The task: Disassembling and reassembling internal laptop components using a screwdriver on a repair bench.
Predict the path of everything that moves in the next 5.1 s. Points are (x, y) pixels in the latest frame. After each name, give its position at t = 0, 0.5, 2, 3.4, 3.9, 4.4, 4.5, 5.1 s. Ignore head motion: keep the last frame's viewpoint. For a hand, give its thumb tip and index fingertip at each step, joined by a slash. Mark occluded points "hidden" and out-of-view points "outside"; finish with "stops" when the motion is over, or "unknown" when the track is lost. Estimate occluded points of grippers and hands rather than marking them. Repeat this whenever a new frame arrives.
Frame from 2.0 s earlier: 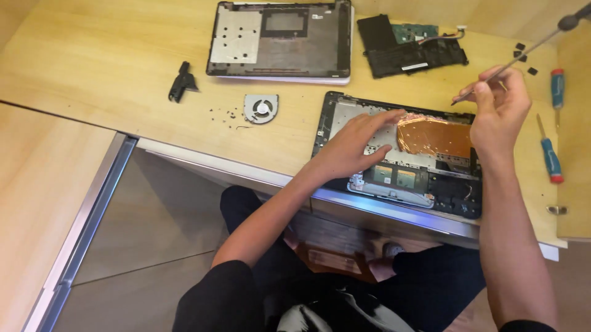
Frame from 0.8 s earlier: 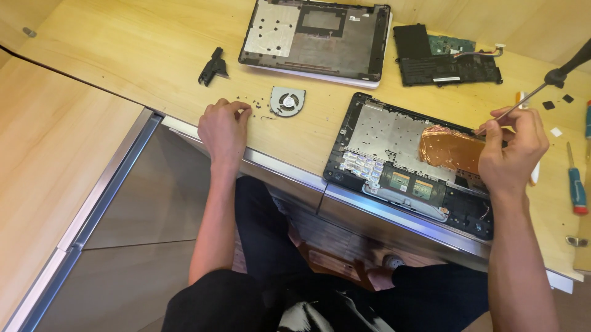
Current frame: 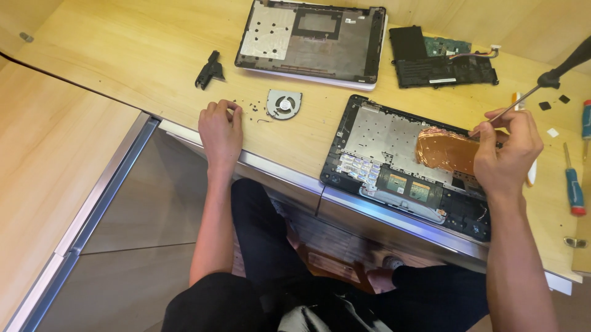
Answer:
long black-handled screwdriver: (543, 84) (539, 83) (544, 85) (537, 90) (533, 88) (534, 87) (534, 86) (507, 89)
tiny dark screw: hidden (256, 96) (370, 101) (380, 108) hidden hidden hidden hidden
left hand: (236, 108)/(237, 111) (255, 98)/(254, 95) (369, 101)/(369, 101) (374, 111)/(374, 107) (365, 103)/(364, 104) (366, 97)/(366, 97) (364, 95)/(368, 95) (366, 103)/(370, 98)

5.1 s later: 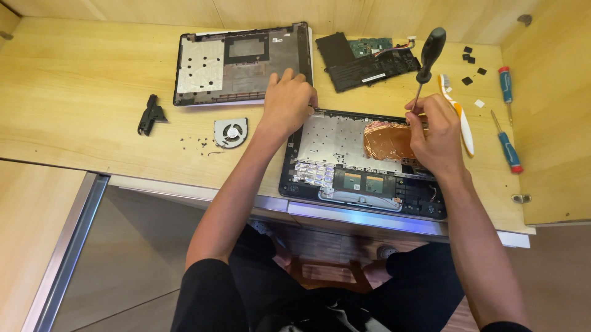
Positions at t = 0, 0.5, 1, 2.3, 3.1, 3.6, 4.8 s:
long black-handled screwdriver: (424, 77) (465, 79) (354, 55) (323, 73) (302, 83) (308, 98) (332, 96)
left hand: (309, 113)/(311, 108) (302, 126)/(306, 120) (296, 132)/(301, 127) (299, 134)/(301, 129) (303, 125)/(305, 126) (307, 129)/(306, 123) (311, 132)/(311, 129)
right hand: (410, 111)/(410, 111) (397, 110)/(397, 109) (318, 105)/(316, 103) (304, 116)/(303, 116) (296, 119)/(299, 119) (297, 123)/(306, 124) (300, 124)/(300, 120)

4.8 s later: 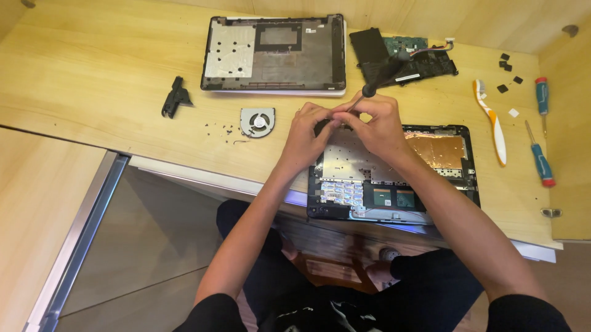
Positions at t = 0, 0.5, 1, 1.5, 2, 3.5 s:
long black-handled screwdriver: (369, 90) (366, 87) (335, 80) (377, 60) (408, 53) (406, 68)
left hand: (340, 126)/(341, 123) (334, 123)/(341, 126) (330, 120)/(332, 118) (317, 109)/(326, 99) (322, 115)/(322, 102) (205, 121)/(209, 118)
right hand: (333, 117)/(333, 113) (336, 117)/(336, 115) (323, 112)/(335, 113) (341, 93)/(337, 99) (357, 81)/(351, 87) (361, 80)/(355, 89)

